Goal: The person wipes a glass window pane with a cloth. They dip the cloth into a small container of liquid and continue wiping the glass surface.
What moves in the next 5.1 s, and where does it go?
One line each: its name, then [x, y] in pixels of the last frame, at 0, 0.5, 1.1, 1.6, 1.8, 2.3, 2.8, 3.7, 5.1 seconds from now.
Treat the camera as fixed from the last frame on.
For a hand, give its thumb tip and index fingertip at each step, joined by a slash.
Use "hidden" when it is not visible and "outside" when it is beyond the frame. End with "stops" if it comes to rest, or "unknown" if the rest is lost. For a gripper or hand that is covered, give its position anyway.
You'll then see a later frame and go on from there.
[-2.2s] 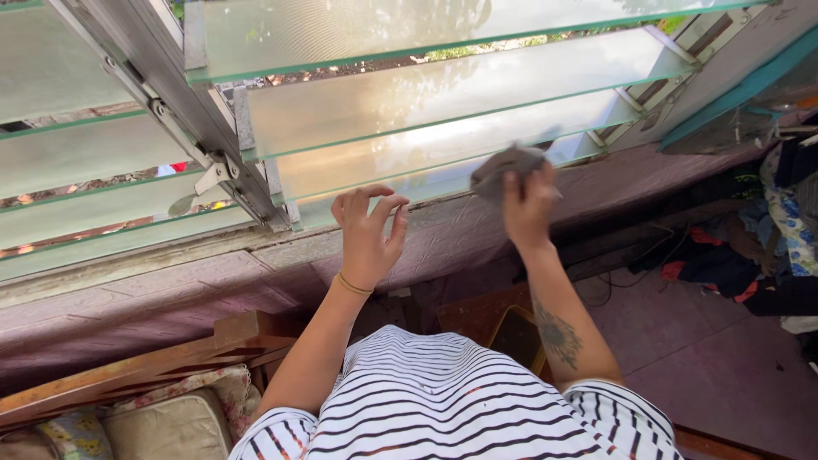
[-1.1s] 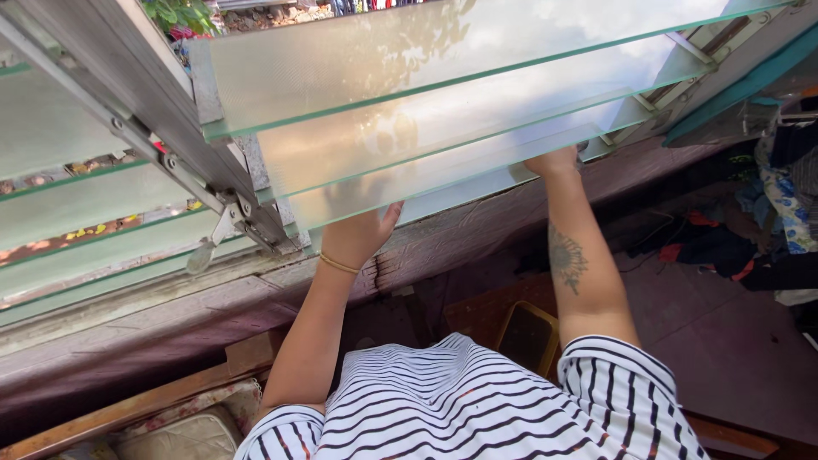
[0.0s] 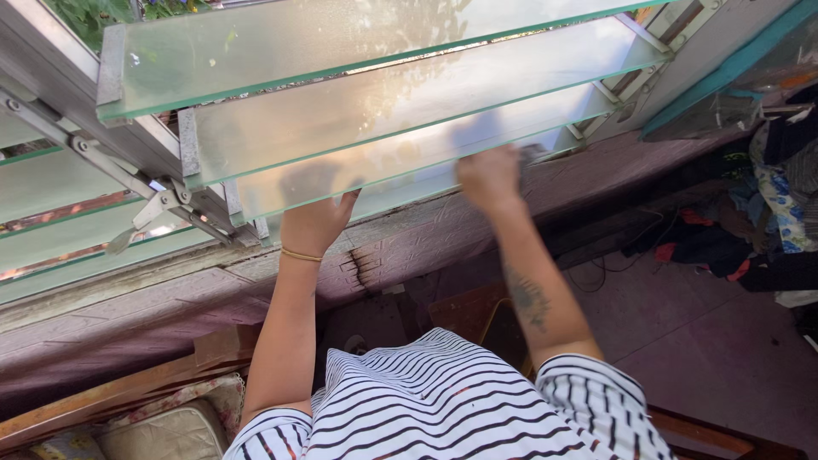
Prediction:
grey cloth: [483, 138] [505, 136] [555, 116] [513, 128] [440, 148] [558, 120] [401, 160] [537, 119] [349, 184]
left hand: [360, 184]/[340, 170] [357, 187]/[341, 172] [353, 185]/[334, 172] [351, 187]/[333, 169] [350, 185]/[333, 169] [352, 188]/[335, 175] [343, 181]/[337, 169] [351, 180]/[333, 165] [320, 208]/[315, 186]
right hand: [468, 162]/[465, 143] [488, 152]/[488, 145] [527, 129]/[543, 112] [483, 135]/[490, 110] [415, 178]/[415, 158] [532, 125]/[542, 114] [378, 190]/[372, 160] [512, 131]/[527, 116] [340, 215]/[329, 190]

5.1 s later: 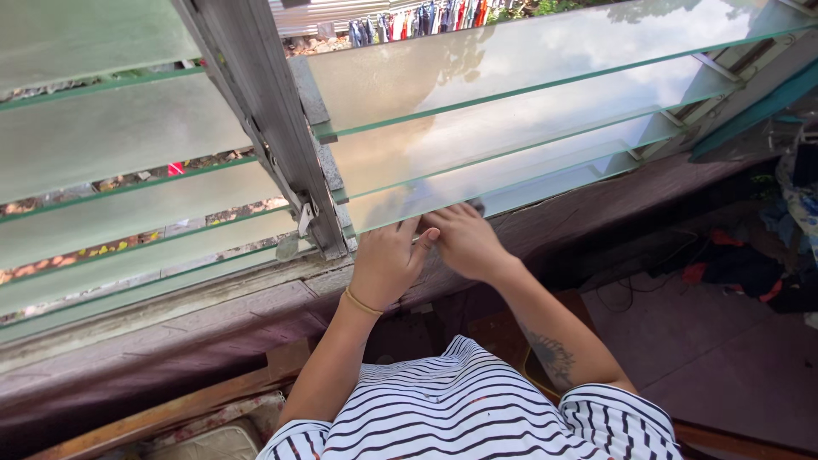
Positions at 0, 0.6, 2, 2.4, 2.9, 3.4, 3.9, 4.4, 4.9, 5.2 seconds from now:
grey cloth: [441, 204] [562, 158] [623, 149] [520, 186] [492, 189] [595, 150] [516, 186] [479, 204] [572, 156] [583, 153]
left hand: [436, 231]/[419, 207] [441, 213]/[415, 187] [452, 213]/[418, 190] [447, 215]/[416, 189] [440, 208]/[416, 189] [445, 210]/[421, 198] [456, 209]/[434, 194] [447, 209]/[428, 187] [443, 211]/[415, 191] [444, 211]/[415, 188]
right hand: [432, 235]/[419, 210] [528, 145]/[543, 125] [617, 158]/[612, 156] [497, 213]/[499, 198] [481, 215]/[475, 200] [572, 150]/[580, 131] [486, 193]/[477, 166] [449, 223]/[437, 205] [550, 174]/[556, 173] [566, 164]/[570, 151]

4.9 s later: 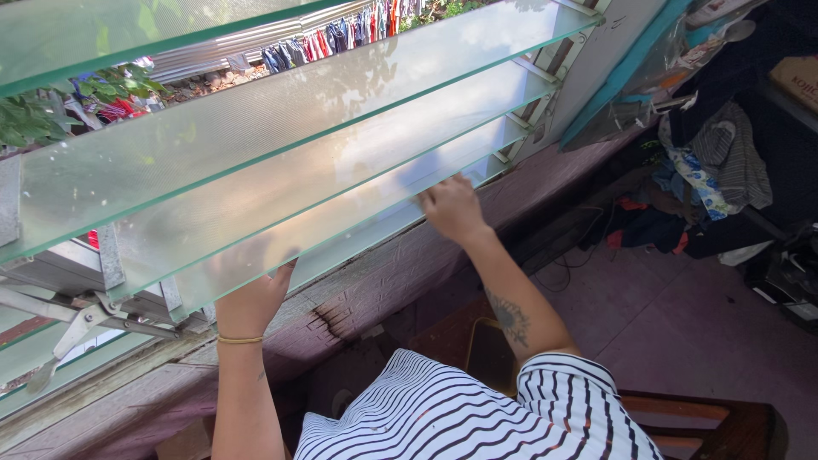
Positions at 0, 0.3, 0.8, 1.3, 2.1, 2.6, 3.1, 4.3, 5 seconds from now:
grey cloth: [435, 175] [449, 169] [340, 225] [305, 245] [455, 167] [364, 209] [307, 244] [441, 241] [331, 181]
left hand: [297, 255]/[269, 238] [297, 254]/[267, 237] [288, 249]/[272, 233] [300, 252]/[279, 233] [290, 258]/[271, 244] [290, 252]/[271, 234] [293, 253]/[277, 234] [320, 296]/[312, 259] [303, 273]/[290, 248]
right hand: [415, 195]/[427, 192] [435, 182]/[439, 169] [326, 254]/[324, 242] [303, 279]/[300, 266] [440, 185]/[448, 162] [341, 237]/[337, 204] [296, 283]/[283, 275] [466, 213]/[450, 206] [338, 206]/[326, 193]

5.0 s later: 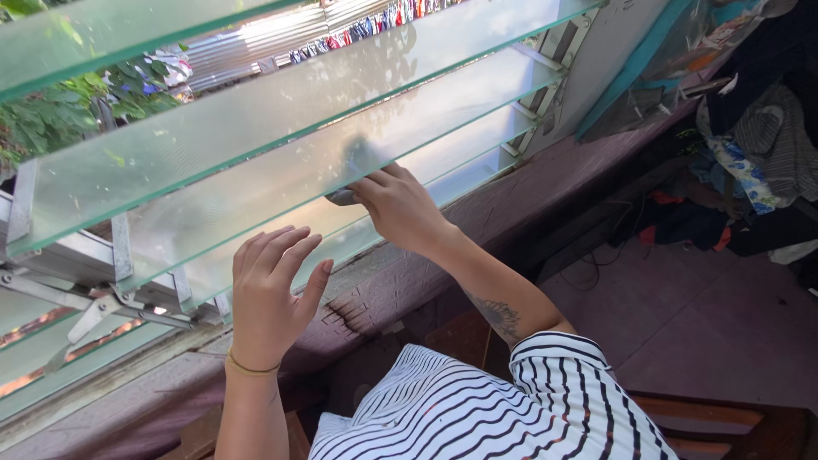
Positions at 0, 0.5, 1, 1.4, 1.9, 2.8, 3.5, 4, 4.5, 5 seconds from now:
grey cloth: [355, 172] [482, 123] [481, 135] [501, 122] [319, 195] [443, 146] [312, 194] [470, 134] [352, 181] [343, 199]
left hand: [329, 262]/[316, 237] [320, 244]/[285, 223] [322, 238]/[286, 221] [323, 241]/[285, 222] [325, 239]/[266, 199] [324, 240]/[262, 195] [323, 249]/[264, 201] [325, 248]/[252, 196] [330, 255]/[255, 197] [321, 258]/[270, 209]
right hand: [363, 197]/[351, 185] [474, 109]/[465, 95] [471, 136]/[479, 125] [488, 125]/[495, 117] [302, 231]/[288, 210] [435, 158]/[440, 158] [312, 222]/[314, 214] [473, 133]/[475, 140] [344, 208]/[339, 199] [338, 208]/[338, 199]

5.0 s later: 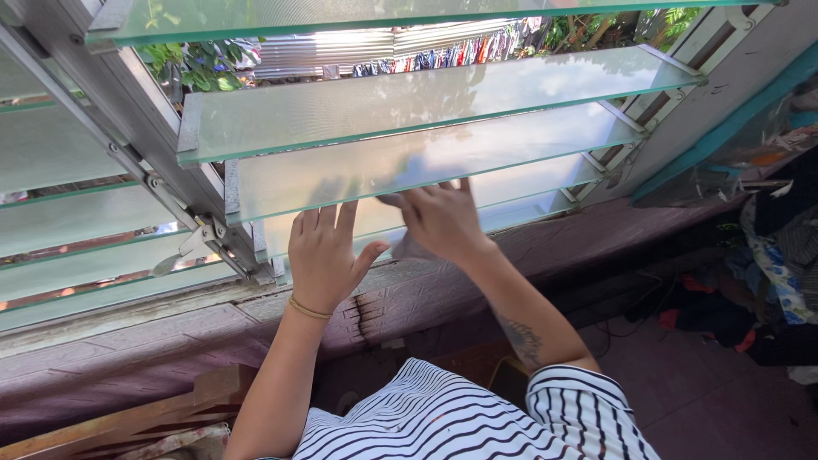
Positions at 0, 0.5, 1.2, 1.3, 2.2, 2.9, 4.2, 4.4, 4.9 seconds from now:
grey cloth: [409, 194] [420, 171] [318, 201] [358, 192] [488, 228] [476, 204] hidden hidden [420, 236]
left hand: [391, 242]/[351, 187] [365, 268]/[348, 218] [318, 271]/[303, 235] [327, 267]/[312, 232] [377, 210]/[327, 177] [373, 209]/[318, 178] [392, 242]/[341, 177] stops
right hand: [404, 201]/[404, 193] [410, 182]/[407, 178] [332, 246]/[310, 208] [373, 228]/[355, 198] [531, 216]/[509, 199] [507, 178]/[497, 171] [351, 203]/[317, 198] [353, 195]/[317, 190] [447, 204]/[426, 203]

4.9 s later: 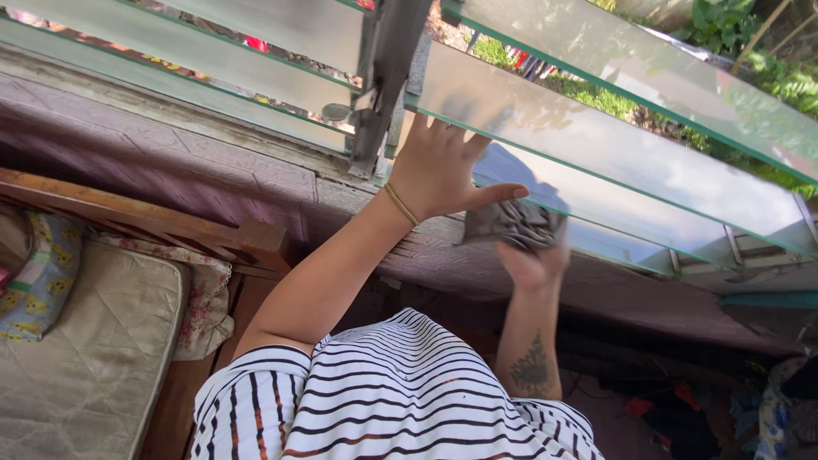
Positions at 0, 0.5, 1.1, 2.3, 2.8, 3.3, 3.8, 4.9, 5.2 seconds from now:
grey cloth: [514, 208] [574, 231] [491, 185] [614, 227] [563, 211] [452, 170] [633, 233] [601, 275] [621, 250]
left hand: [520, 200]/[503, 103] [523, 197]/[501, 105] [526, 192]/[502, 105] [500, 227]/[503, 202] [443, 214]/[452, 196] [433, 204]/[434, 183] [495, 187]/[491, 150] [498, 181]/[476, 145] [498, 180]/[476, 143]
right hand: [559, 194]/[543, 182] [568, 231]/[572, 220] [458, 207]/[460, 200] [604, 231]/[605, 221] [525, 201]/[545, 169] [417, 200]/[423, 165] [624, 228]/[628, 223] [639, 279]/[636, 249] [650, 253]/[650, 252]

